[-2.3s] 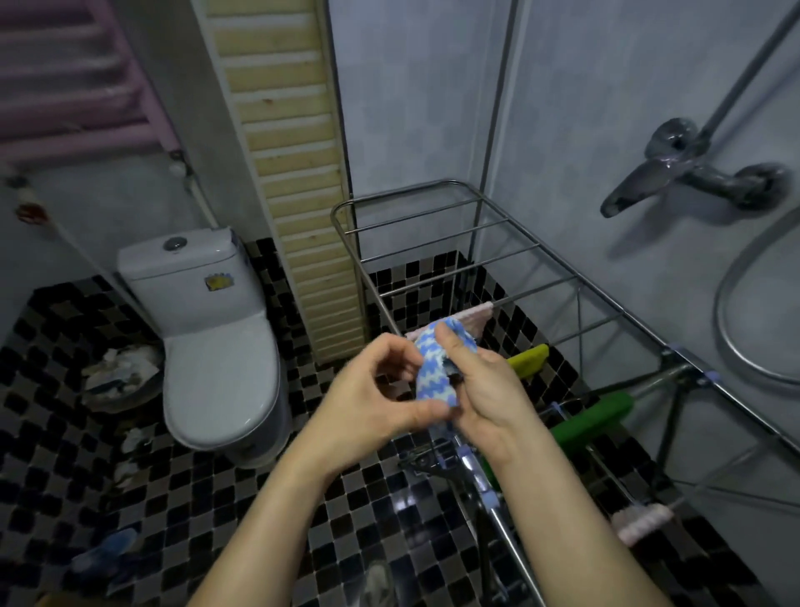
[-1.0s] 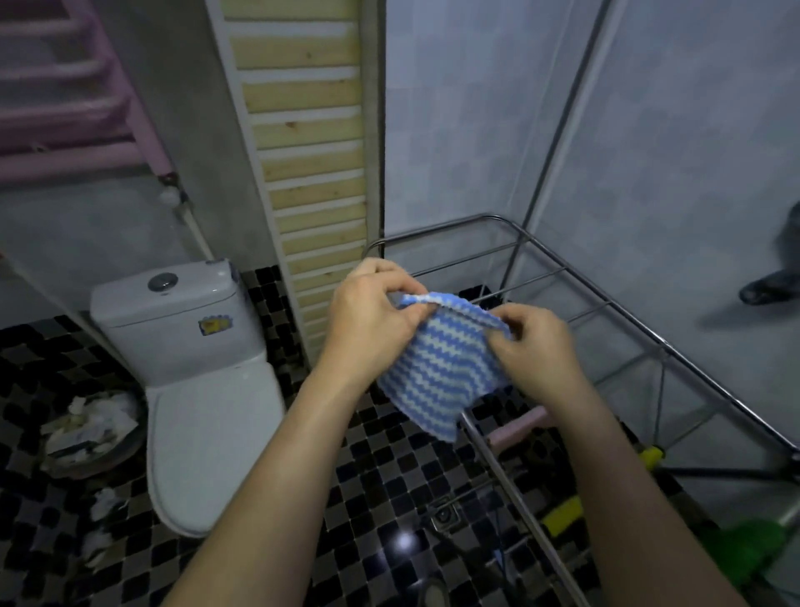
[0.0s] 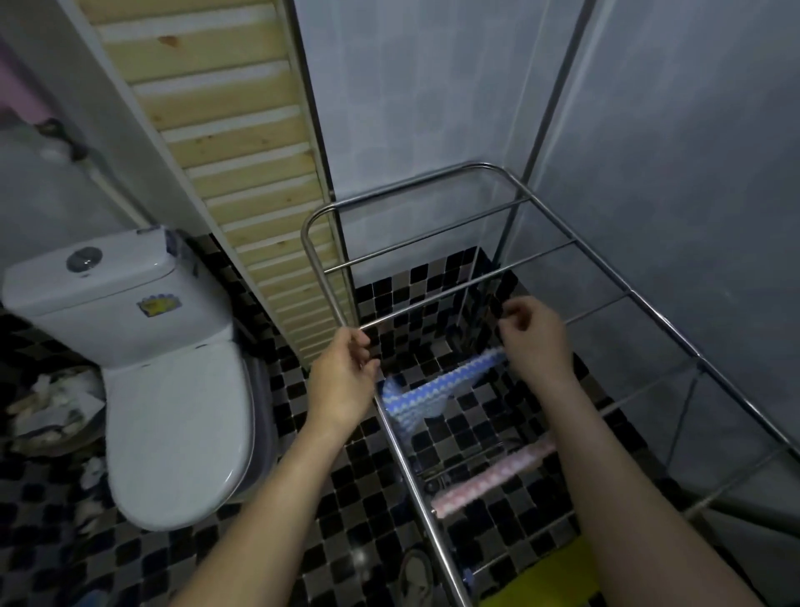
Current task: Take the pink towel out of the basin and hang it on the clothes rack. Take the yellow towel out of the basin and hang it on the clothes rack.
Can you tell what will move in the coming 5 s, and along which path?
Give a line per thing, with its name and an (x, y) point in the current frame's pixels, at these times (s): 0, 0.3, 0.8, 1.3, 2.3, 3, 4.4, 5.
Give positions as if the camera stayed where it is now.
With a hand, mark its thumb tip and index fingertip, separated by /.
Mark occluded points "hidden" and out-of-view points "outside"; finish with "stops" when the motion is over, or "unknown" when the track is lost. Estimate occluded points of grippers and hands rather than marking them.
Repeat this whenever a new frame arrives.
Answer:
blue and white zigzag towel: (440, 386) (452, 377) (455, 378) (443, 386) (460, 386) stops
left hand: (377, 363)/(373, 351) (400, 398)/(406, 396) (401, 397)/(407, 392) (399, 398)/(405, 393) outside outside outside unknown
right hand: (503, 321)/(503, 305) (500, 349)/(510, 347) (512, 350)/(510, 336) (496, 363)/(478, 357) (121, 574)/outside outside outside unknown

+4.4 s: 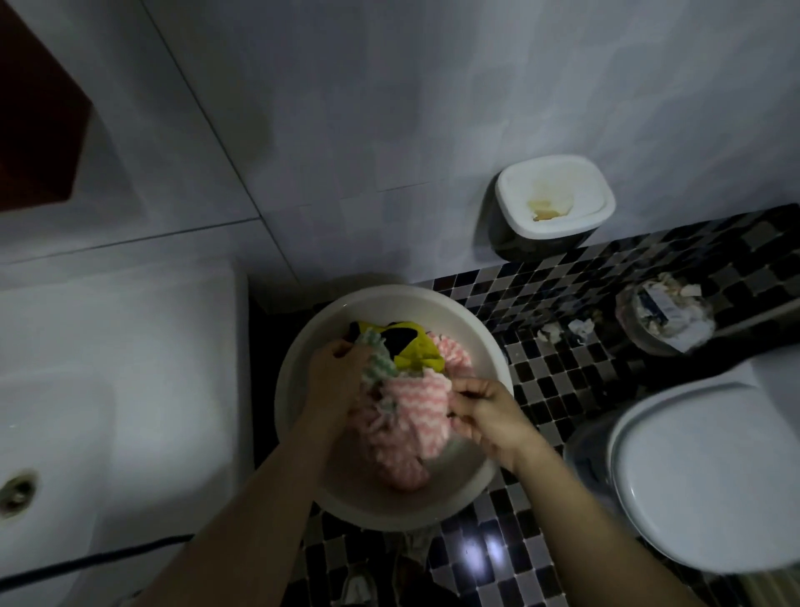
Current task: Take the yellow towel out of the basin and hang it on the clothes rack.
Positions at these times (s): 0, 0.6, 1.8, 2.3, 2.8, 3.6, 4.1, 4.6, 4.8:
green and white zigzag towel: (376, 359) (459, 348) outside hidden hidden hidden hidden hidden hidden
pink and white zigzag towel: (421, 407) (425, 386) outside hidden hidden hidden hidden hidden hidden
green and white zigzag towel: hidden (359, 452) outside hidden hidden hidden hidden hidden hidden
left hand: (372, 338)/(364, 362) (453, 397)/(442, 384) outside unknown
right hand: (446, 397)/(440, 390) (457, 365)/(448, 367) outside unknown

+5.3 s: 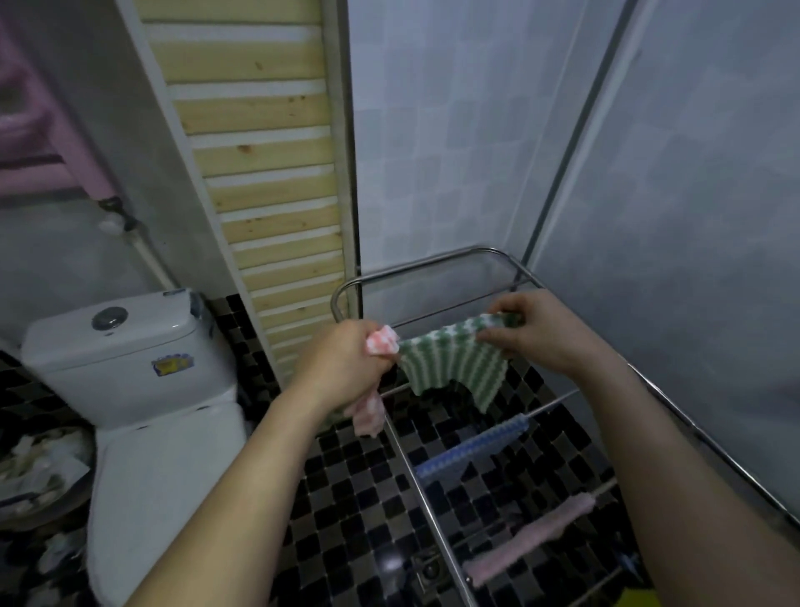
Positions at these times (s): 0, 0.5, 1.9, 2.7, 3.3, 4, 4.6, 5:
green and white zigzag towel: (455, 358) (444, 368) (430, 380) (441, 374) stops
pink and white zigzag towel: (374, 382) (369, 390) (382, 394) (341, 371) (283, 444) (295, 555) (351, 483) (396, 411)
green and white zigzag towel: (305, 447) (334, 414) hidden (333, 437) (218, 540) outside outside (276, 449)
left hand: (398, 354)/(391, 357) (385, 352)/(374, 361) (386, 379)/(389, 388) (350, 345)/(357, 355) (246, 441)/(249, 447) (281, 531)/(286, 508) (254, 570)/(244, 596) (329, 359)/(356, 354)
right hand: (476, 331)/(482, 329) (473, 324)/(476, 327) (470, 348)/(464, 341) (333, 389)/(321, 367) (332, 445)/(326, 441) (259, 541)/(262, 526) (436, 396)/(404, 390) (408, 309)/(416, 323)

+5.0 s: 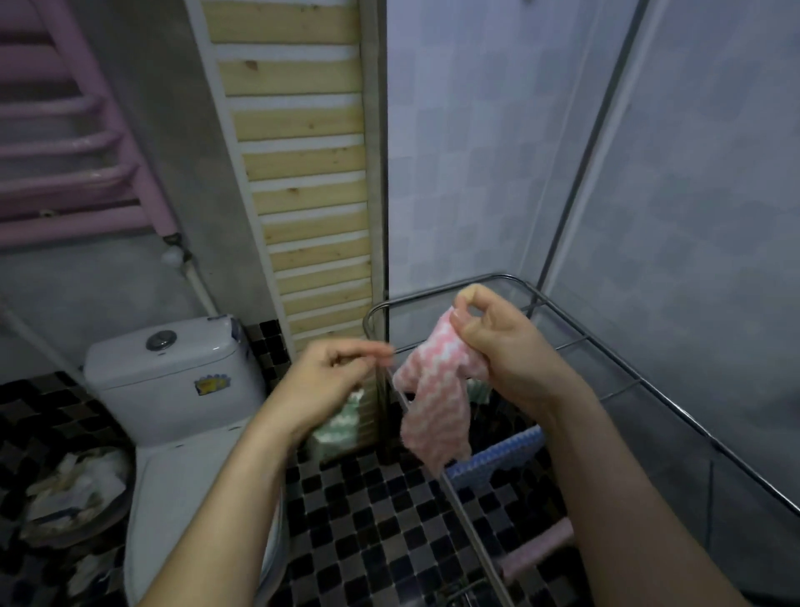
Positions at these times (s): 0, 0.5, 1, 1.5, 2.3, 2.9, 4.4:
pink and white zigzag towel: (439, 390) (454, 337) (442, 321) (424, 325) (427, 343) stops
green and white zigzag towel: (338, 427) (392, 358) (377, 355) (367, 353) hidden hidden (421, 348)
left hand: (379, 354)/(401, 350) (436, 304)/(440, 301) (404, 324)/(402, 326) (383, 322)/(384, 316) (385, 340)/(386, 344) (391, 344)/(392, 344) (420, 312)/(426, 327)
right hand: (447, 309)/(454, 319) (480, 291)/(464, 267) (479, 294)/(475, 290) (453, 296)/(457, 283) (463, 324)/(465, 320) (467, 339)/(470, 334) (442, 335)/(448, 323)

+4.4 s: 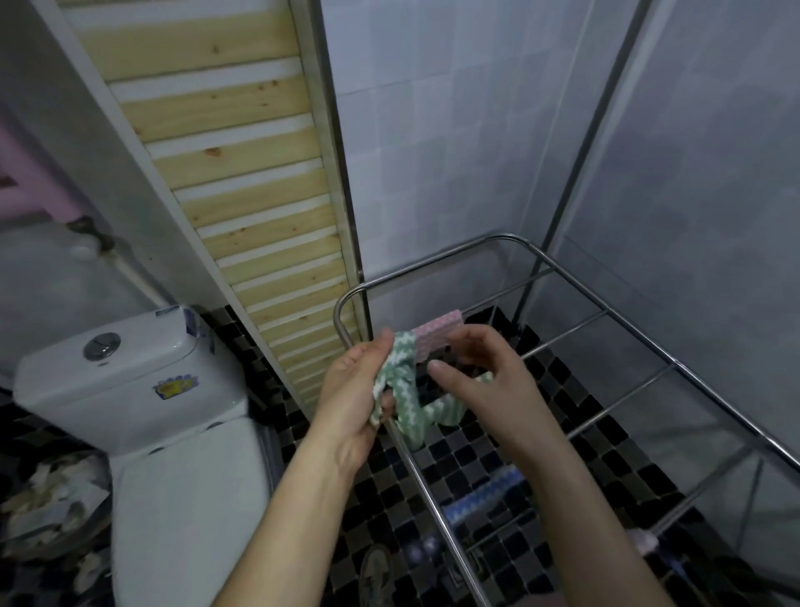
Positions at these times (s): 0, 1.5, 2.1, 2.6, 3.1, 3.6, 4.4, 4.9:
blue and white zigzag towel: (482, 496) (482, 496) (482, 496) (482, 496) (482, 496) (482, 496) (482, 496) (499, 481)
green and white zigzag towel: (401, 382) (512, 418) (585, 373) (568, 337) (560, 349) (551, 351) (549, 347) (558, 354)
left hand: (396, 332)/(407, 349) (496, 338)/(511, 348) (533, 339)/(541, 346) (518, 313)/(524, 318) (534, 347)/(524, 348) (508, 329)/(505, 340) (523, 386)/(518, 382) (476, 495)/(476, 486)
right hand: (429, 368)/(437, 345) (523, 368)/(526, 373) (634, 328)/(639, 327) (610, 303)/(612, 299) (598, 321)/(592, 339) (590, 309)/(590, 321) (557, 347)/(557, 346) (535, 456)/(528, 454)

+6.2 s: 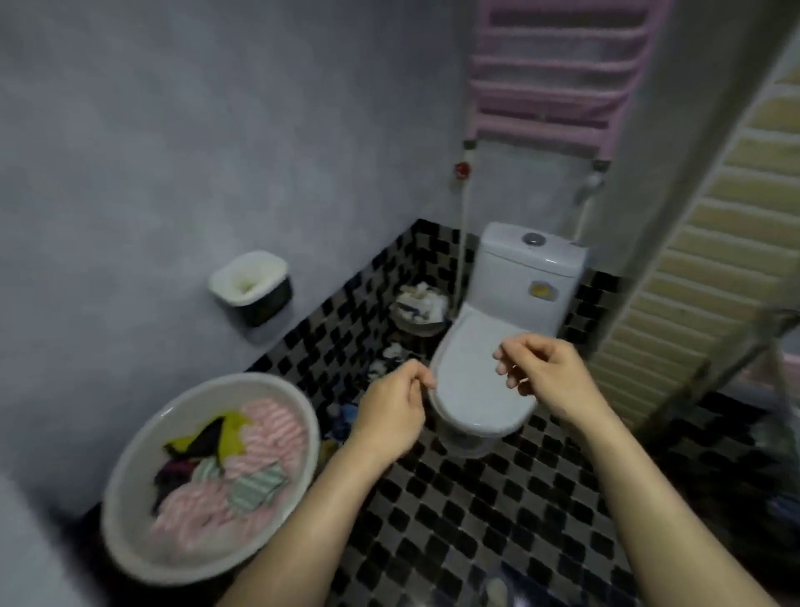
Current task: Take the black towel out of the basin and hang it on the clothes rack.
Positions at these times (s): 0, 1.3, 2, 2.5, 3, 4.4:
yellow and black towel: (210, 437) (185, 440) (97, 408) (12, 420) outside hidden
magenta and black towel: (174, 477) (134, 450) (47, 460) outside outside hidden
left hand: (400, 382)/(419, 389) (155, 461)/(158, 457) (127, 394)/(136, 388) (69, 333)/(62, 347) (6, 314)/(7, 336) unknown
right hand: (491, 341)/(483, 362) (211, 438)/(207, 435) (108, 392)/(99, 384) (106, 333)/(93, 309) (218, 436)/(217, 442) unknown

